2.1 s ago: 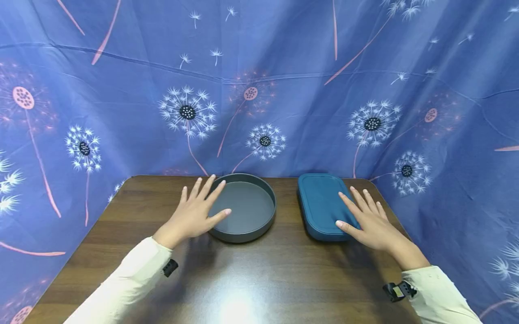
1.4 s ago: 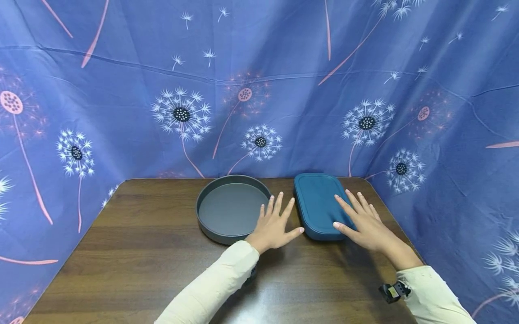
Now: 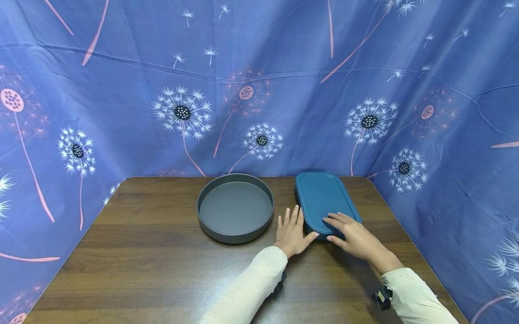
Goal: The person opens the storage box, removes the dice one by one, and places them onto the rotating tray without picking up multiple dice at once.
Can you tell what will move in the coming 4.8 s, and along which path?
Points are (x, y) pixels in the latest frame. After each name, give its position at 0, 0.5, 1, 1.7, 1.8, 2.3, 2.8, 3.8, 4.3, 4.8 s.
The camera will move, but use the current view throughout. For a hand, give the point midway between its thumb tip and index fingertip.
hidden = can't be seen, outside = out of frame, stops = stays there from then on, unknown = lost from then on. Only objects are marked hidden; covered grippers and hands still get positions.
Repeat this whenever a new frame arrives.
teal box lid: (326, 202) (327, 201) (326, 202) (326, 202) (326, 203) (326, 202) (325, 203) (327, 194) (328, 189) (332, 188)
right hand: (332, 230) (332, 232) (331, 233) (330, 233) (330, 233) (330, 232) (330, 233) (336, 219) (340, 203) (344, 197)

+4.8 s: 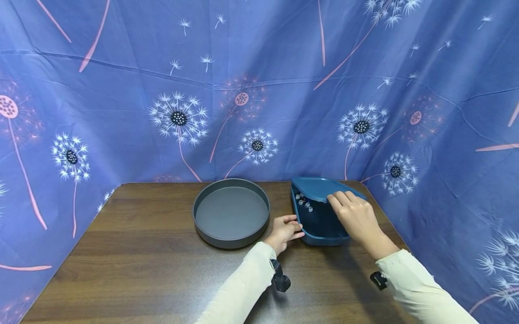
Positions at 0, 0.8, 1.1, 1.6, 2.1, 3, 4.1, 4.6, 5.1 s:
teal box lid: (326, 190) (347, 174) (362, 176) (371, 193) (370, 210) (359, 210) stops
left hand: (306, 223) (305, 224) (305, 224) (305, 223) (305, 223) (305, 223) (303, 224) (274, 189) (199, 188)
right hand: (339, 199) (392, 180) (406, 195) (403, 219) (401, 234) (387, 242) (387, 244) (380, 231) (368, 211)

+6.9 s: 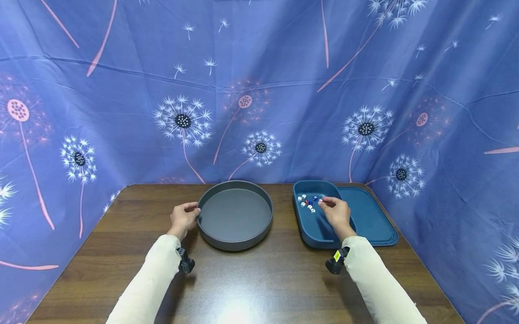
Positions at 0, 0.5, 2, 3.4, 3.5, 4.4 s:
white die: (313, 211) (313, 211) (313, 212) (236, 219) (236, 221) (237, 224)
right hand: (328, 202) (322, 207) (321, 215) (241, 222) stops

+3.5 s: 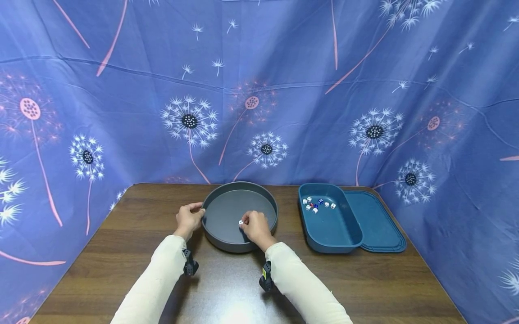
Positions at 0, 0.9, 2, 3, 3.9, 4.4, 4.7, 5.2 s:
white die: (315, 210) (315, 210) (315, 210) (315, 210) (316, 214) (316, 214) (318, 211) (288, 194)
right hand: (245, 226) (245, 225) (311, 200) (323, 211) (322, 217) (322, 219) (325, 214) (294, 195)

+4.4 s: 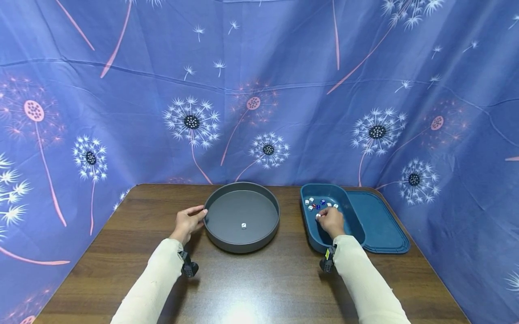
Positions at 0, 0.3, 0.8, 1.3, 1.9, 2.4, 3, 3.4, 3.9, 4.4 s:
white die: (318, 215) (320, 212) (290, 194) (257, 207) (249, 219) (249, 223) stops
right hand: (325, 220) (327, 215) (296, 196) (261, 209) (254, 221) (253, 225) (259, 209) (277, 195) (308, 191) (320, 204)

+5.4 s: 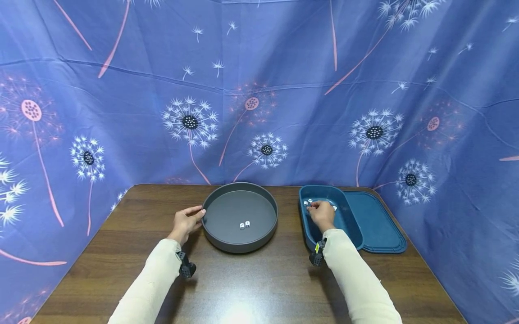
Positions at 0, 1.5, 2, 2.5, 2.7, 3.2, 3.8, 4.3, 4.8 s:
white die: (308, 208) (308, 212) (303, 195) (267, 197) (256, 203) (252, 214) (252, 218) stops
right hand: (315, 208) (316, 215) (309, 196) (273, 197) (261, 203) (257, 216) (258, 221) (258, 213) (278, 195)

